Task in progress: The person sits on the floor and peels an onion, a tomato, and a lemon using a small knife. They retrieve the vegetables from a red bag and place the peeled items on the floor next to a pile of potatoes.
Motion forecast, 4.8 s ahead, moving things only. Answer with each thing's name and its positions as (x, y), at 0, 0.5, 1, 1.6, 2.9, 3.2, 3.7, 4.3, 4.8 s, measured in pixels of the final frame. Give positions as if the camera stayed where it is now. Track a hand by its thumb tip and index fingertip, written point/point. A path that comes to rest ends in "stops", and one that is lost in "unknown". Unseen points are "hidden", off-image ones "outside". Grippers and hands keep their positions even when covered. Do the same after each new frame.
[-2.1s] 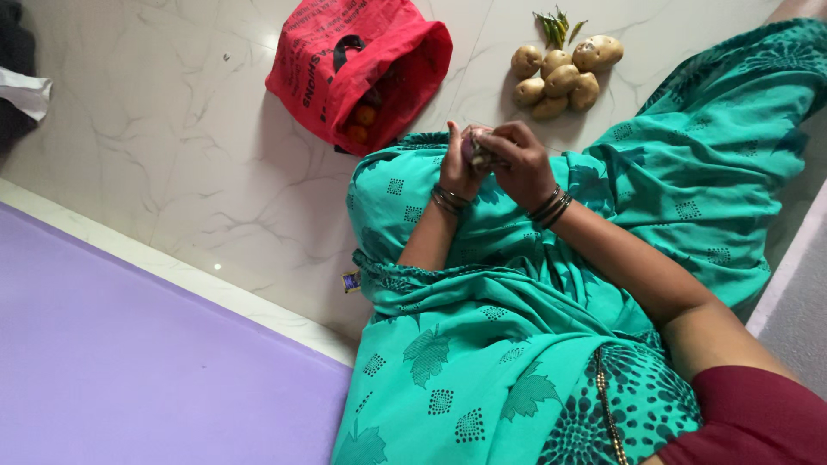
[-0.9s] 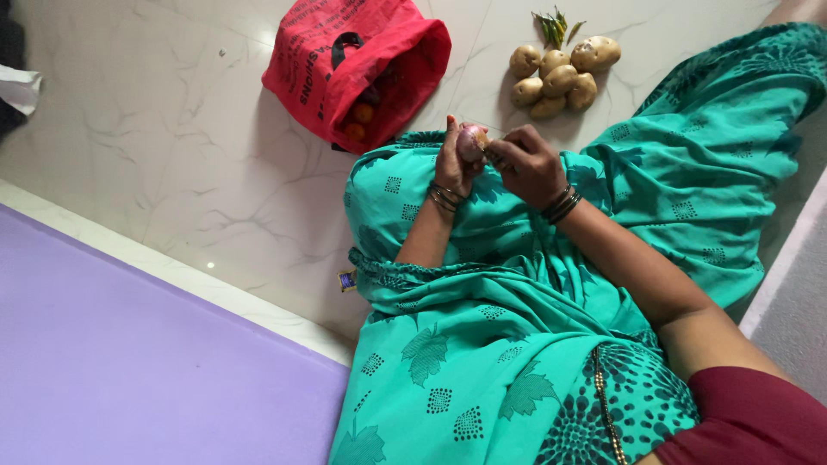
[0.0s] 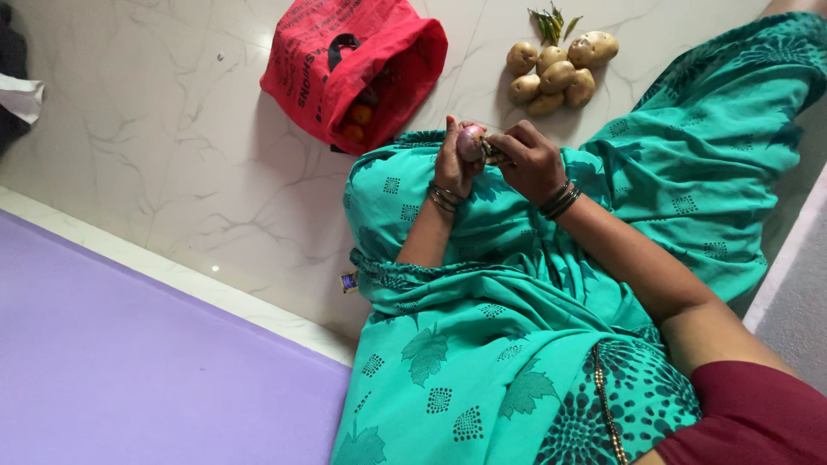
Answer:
small knife (peeler): (492, 151) (494, 151) (489, 159) (491, 160) (513, 137) (512, 136) (521, 130) (490, 149) (508, 143)
left hand: (447, 119)/(479, 129) (450, 119)/(482, 133) (450, 116)/(484, 131) (453, 117)/(487, 134) (458, 120)/(488, 140) (463, 121)/(489, 143) (461, 119)/(489, 135) stops
right hand: (499, 152)/(490, 137) (496, 151)/(493, 135) (493, 163)/(489, 146) (495, 165)/(488, 149) (500, 148)/(502, 142) (502, 148)/(504, 145) (514, 134)/(518, 139) (502, 156)/(492, 136) (517, 149)/(509, 132)

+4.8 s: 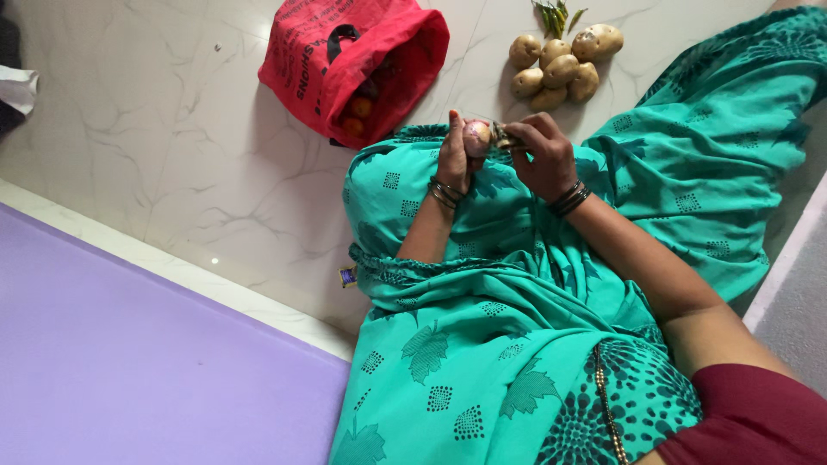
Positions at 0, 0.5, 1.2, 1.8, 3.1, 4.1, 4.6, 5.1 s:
red onion: (477, 137) (480, 129) (463, 75) outside hidden hidden hidden hidden
small knife (peeler): (505, 137) (504, 141) (552, 131) (580, 51) (582, 69) (575, 86) (570, 89) (567, 91)
left hand: (450, 112)/(484, 129) (476, 114)/(476, 120) (467, 78)/(457, 72) outside (438, 86)/(434, 87) (411, 93)/(408, 93) (413, 88)/(411, 89) (416, 85)/(414, 86)
right hand: (514, 144)/(505, 126) (505, 147)/(502, 139) (554, 138)/(548, 130) (579, 53)/(577, 50) (580, 73)/(576, 68) (575, 94)/(571, 86) (569, 95)/(565, 87) (566, 96)/(563, 91)

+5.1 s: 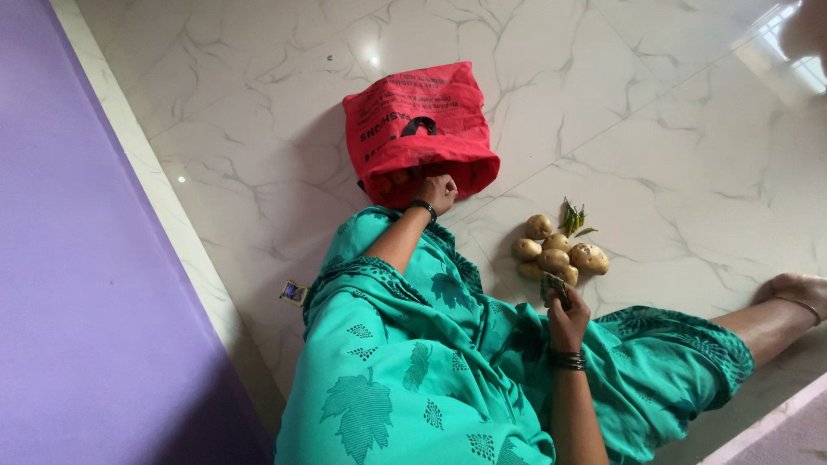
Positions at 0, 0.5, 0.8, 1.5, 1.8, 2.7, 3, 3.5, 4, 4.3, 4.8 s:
small knife (peeler): (554, 289) (554, 288) (556, 287) (549, 287) (546, 285) (532, 286) (530, 287) (511, 281) stops
yellow-orange tomato: hidden hidden hidden hidden hidden (431, 183) (473, 218) (499, 269) (504, 282) stops
left hand: (455, 191)/(453, 190) (453, 167)/(447, 167) (434, 114)/(437, 109) (413, 179)/(406, 162) (413, 182)/(407, 166) (439, 184)/(433, 175) (476, 217)/(479, 209) (513, 272)/(515, 266) (507, 284)/(513, 280) (510, 279)/(516, 278) (506, 280)/(508, 279)
right hand: (552, 292)/(551, 286) (551, 291)/(552, 283) (552, 291)/(552, 282) (545, 289)/(546, 280) (543, 287)/(543, 279) (531, 288)/(530, 282) (528, 289)/(529, 280) (515, 287)/(516, 274) (519, 292)/(518, 277) (515, 292)/(514, 275) (511, 289)/(510, 274)

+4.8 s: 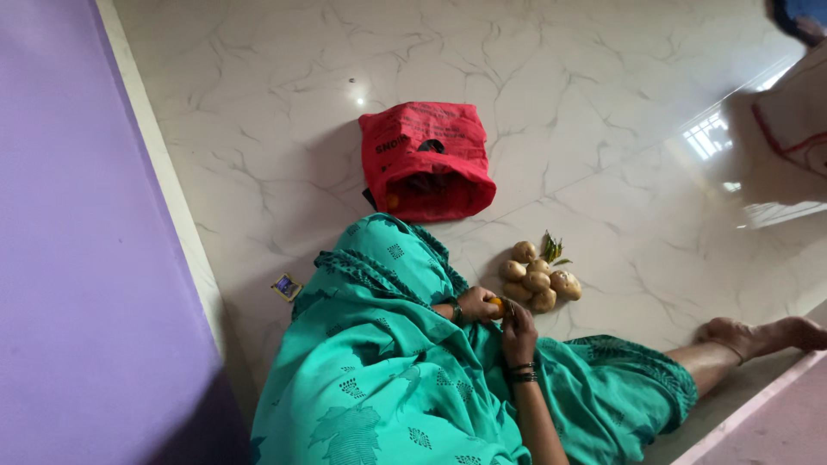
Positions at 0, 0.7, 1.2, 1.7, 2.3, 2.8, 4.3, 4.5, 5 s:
small knife (peeler): (508, 310) (512, 306) (507, 300) (520, 299) (513, 294) (516, 296) (503, 297) (510, 296) (498, 301)
yellow-orange tomato: (496, 305) (498, 303) (496, 292) (502, 302) (491, 293) (495, 294) (488, 289) (492, 293) (485, 297)
left hand: (503, 307)/(504, 307) (502, 304)/(508, 300) (502, 294)/(506, 292) (498, 302)/(508, 293) (493, 289)/(498, 287) (491, 296)/(499, 286) (489, 292)/(496, 285) (487, 297)/(497, 287) (493, 294)/(497, 292)
right hand: (508, 314)/(508, 299) (512, 306)/(509, 298) (508, 311)/(510, 294) (524, 306)/(519, 293) (511, 305)/(516, 288) (515, 298)/(510, 290) (505, 305)/(509, 292) (509, 301)/(507, 295) (499, 312)/(506, 297)

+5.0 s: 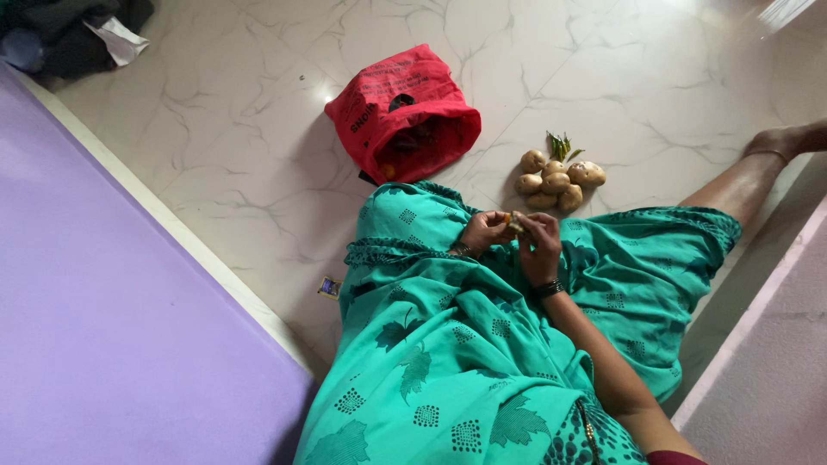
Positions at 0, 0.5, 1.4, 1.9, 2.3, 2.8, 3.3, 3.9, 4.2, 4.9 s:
small knife (peeler): (516, 223) (530, 231) (514, 226) (525, 224) (529, 223) (515, 220) (527, 199) (515, 205) stops
yellow-orange tomato: (508, 226) (511, 229) (508, 229) (506, 230) (512, 219) (508, 212) (505, 206) stops
left hand: (513, 220)/(517, 215) (511, 232)/(518, 220) (508, 221)/(505, 219) (504, 235)/(506, 218) (513, 217)/(508, 212) (507, 222)/(501, 221) (496, 221)/(497, 214) (496, 216)/(499, 207) (495, 216)/(495, 208) (499, 213)/(501, 203)
right hand: (522, 233)/(520, 217) (527, 232)/(525, 221) (516, 238)/(514, 221) (522, 227)/(515, 224) (526, 231)/(528, 215) (521, 229)/(516, 210) (524, 206)/(516, 206) (520, 216)/(516, 199) (517, 215)/(512, 199) (521, 212)/(518, 195)

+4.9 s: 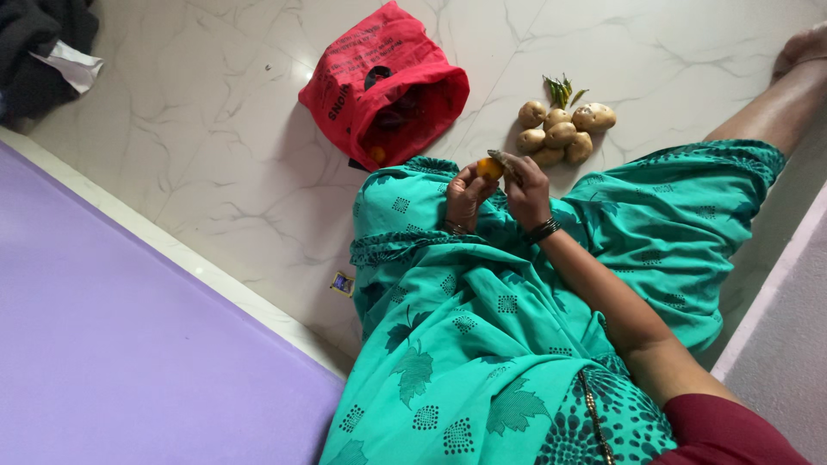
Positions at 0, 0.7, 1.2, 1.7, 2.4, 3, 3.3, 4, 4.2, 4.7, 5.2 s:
small knife (peeler): (501, 161) (498, 166) (502, 161) (485, 170) (481, 170) (481, 172) (502, 163) (502, 160) (501, 159) (503, 155) (486, 164)
right hand: (506, 170)/(500, 153) (504, 174)/(496, 156) (505, 173)/(497, 156) (502, 177)/(488, 159) (494, 179)/(485, 161) (496, 184)/(486, 166) (507, 169)/(501, 158) (507, 166)/(501, 157) (504, 170)/(498, 153) (506, 162)/(501, 151) (497, 178)/(486, 154)

